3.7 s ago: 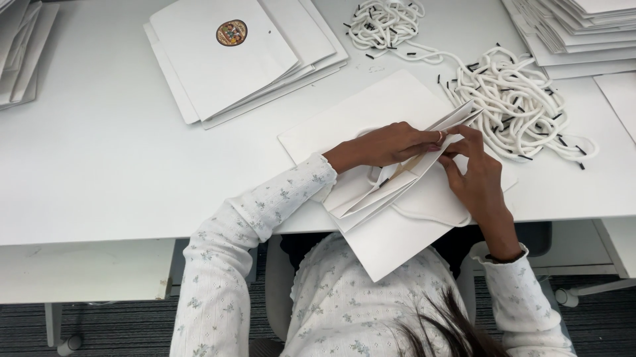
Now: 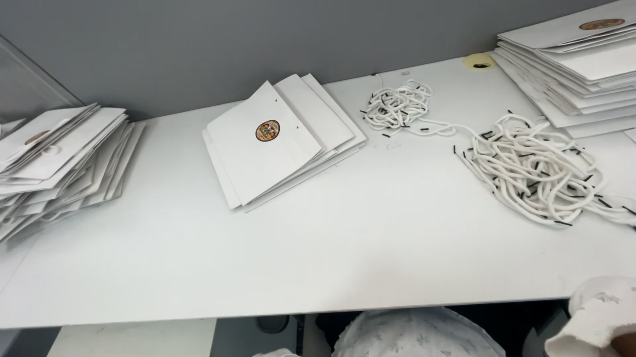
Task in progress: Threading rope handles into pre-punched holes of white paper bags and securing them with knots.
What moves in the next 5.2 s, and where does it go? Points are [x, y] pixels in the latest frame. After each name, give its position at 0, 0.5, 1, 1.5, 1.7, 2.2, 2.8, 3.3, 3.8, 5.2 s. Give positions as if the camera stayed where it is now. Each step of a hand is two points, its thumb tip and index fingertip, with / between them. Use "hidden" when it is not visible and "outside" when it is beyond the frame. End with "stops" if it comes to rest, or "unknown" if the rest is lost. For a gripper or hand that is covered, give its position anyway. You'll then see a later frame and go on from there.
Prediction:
white paper bag with round logo: [273, 142] [273, 142] [273, 142] [277, 125] [327, 170] [387, 251] [381, 249] [378, 248] [376, 247] [382, 248]
white rope with black tips: hidden hidden hidden hidden hidden [503, 173] [477, 210] [466, 211] [458, 209] [470, 204]

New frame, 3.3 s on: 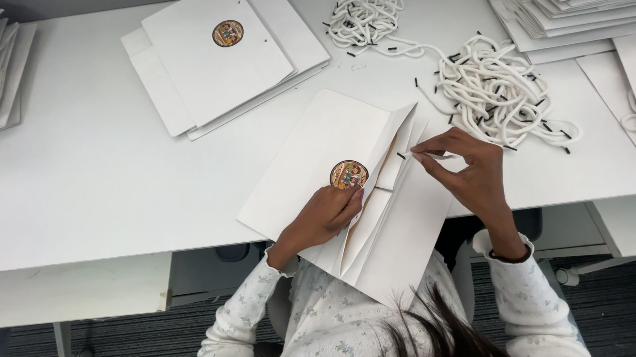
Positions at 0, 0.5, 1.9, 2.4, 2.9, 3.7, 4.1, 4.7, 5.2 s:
white paper bag with round logo: [358, 196] [355, 196] [359, 196] [371, 189] [364, 187] [372, 190] [371, 190] [375, 192] [376, 188]
white rope with black tips: [445, 156] [437, 153] [449, 149] [480, 154] [519, 161] [451, 183] [444, 184] stops
left hand: [361, 196]/[351, 209] [362, 196]/[353, 209] [391, 220]/[372, 210] [388, 220]/[368, 205] [380, 226]/[360, 205] [384, 235]/[360, 224] [360, 225]/[350, 225] [356, 216]/[347, 222] [362, 224]/[351, 223]
right hand: [418, 157]/[417, 147] [409, 154]/[408, 145] [497, 134]/[481, 138] unknown

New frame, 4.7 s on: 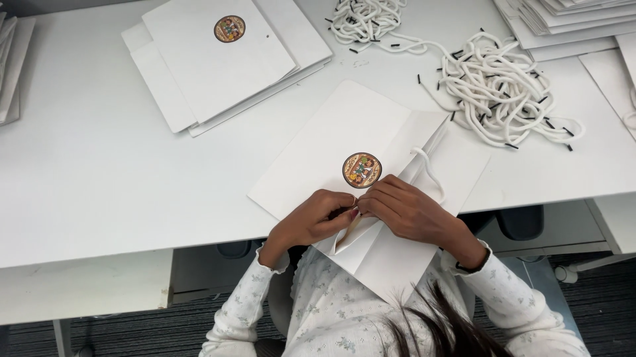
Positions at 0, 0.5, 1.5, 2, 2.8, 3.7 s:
white rope with black tips: [437, 186] [441, 186] [340, 187] [353, 170] stops
white rope with black tips: hidden hidden [506, 127] [500, 131] [454, 160] [450, 163]
left hand: [354, 214]/[345, 220] [359, 222]/[349, 220] [332, 198]/[334, 184] [374, 220]/[345, 209] [357, 216]/[352, 206] [360, 219]/[351, 209]
right hand: [366, 215]/[363, 205] [370, 212]/[369, 199] [510, 132]/[511, 126] [494, 134]/[501, 127] [383, 213]/[375, 204] [393, 219]/[374, 219]

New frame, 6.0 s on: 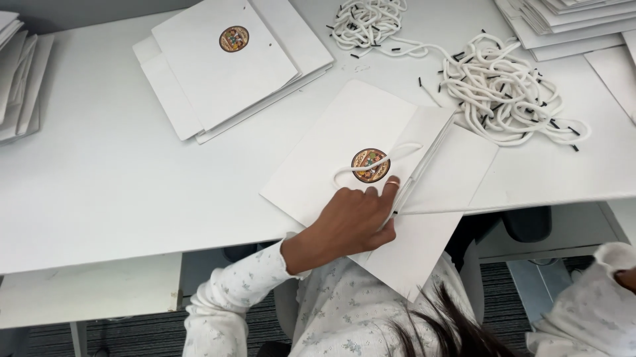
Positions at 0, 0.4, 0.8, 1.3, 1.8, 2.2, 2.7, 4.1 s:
white paper bag with round logo: [383, 188] [379, 186] [383, 181] [384, 182] [378, 184] [370, 183] [372, 183] [365, 198]
white rope with black tips: [366, 167] [366, 167] [349, 179] [349, 182] [349, 185] [351, 192] [350, 195] [344, 208]
white rope with black tips: [517, 205] [494, 180] [423, 189] [411, 195] [425, 190] [422, 188] [414, 195] [477, 163]
left hand: [391, 221]/[388, 183] [414, 166]/[429, 128] [402, 135]/[408, 120] [403, 139]/[410, 128] [403, 140]/[411, 126] [402, 149]/[408, 129] [405, 148]/[406, 138] [411, 178]/[402, 155]
right hand: [623, 163]/[620, 157] [550, 130]/[564, 128] [425, 144]/[422, 146] [406, 165]/[407, 149] [420, 141]/[424, 133] [419, 140]/[420, 138] [412, 146]/[415, 142] [494, 132]/[493, 126]

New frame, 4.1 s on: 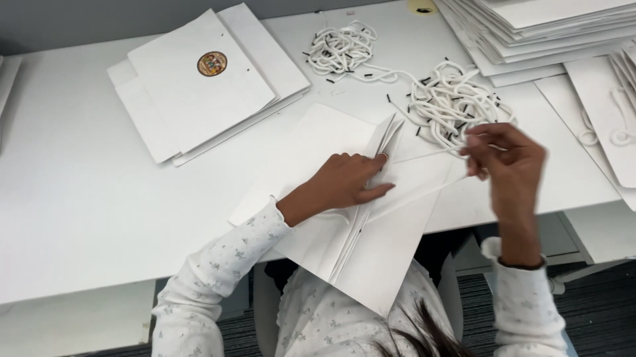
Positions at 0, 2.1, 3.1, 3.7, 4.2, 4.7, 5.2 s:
white paper bag with round logo: [215, 79] [225, 72] [271, 104] [329, 169] [326, 167] [325, 165] [351, 186]
white rope with black tips: hidden hidden hidden hidden [494, 116] [542, 168] [411, 148]
left hand: [391, 186]/[382, 164] [270, 74]/[244, 94] [292, 133]/[282, 142] [319, 205]/[310, 199] [319, 204]/[316, 191] [320, 203]/[316, 188] [338, 231]/[345, 217]
right hand: [466, 141]/[465, 135] [537, 122]/[537, 119] [414, 180]/[402, 167] [443, 159]/[434, 148] [497, 121]/[502, 115] [567, 144]/[557, 132] [427, 162]/[421, 142]

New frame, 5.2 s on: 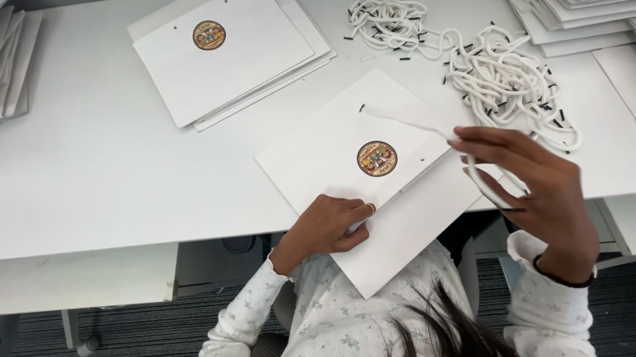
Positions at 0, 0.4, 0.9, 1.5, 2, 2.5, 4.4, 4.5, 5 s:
white paper bag with round logo: [380, 180] [382, 180] [383, 182] [369, 167] [373, 164] [380, 175] [394, 177] stops
white rope with black tips: [457, 144] [471, 137] [485, 136] [465, 155] [492, 144] [493, 147] [532, 177] [493, 181] [466, 193]
left hand: [363, 227]/[370, 212] [362, 228]/[370, 210] [363, 227]/[372, 209] [330, 197]/[331, 184] [327, 182]/[332, 176] [327, 182]/[334, 177] [353, 201]/[357, 192] stops
right hand: [475, 160]/[470, 138] [487, 147]/[469, 130] [411, 159]/[410, 152] [434, 160]/[433, 150] [419, 155]/[418, 143] [418, 156]/[421, 149] [585, 98]/[611, 84] [513, 119]/[531, 110] [368, 186]/[364, 181]

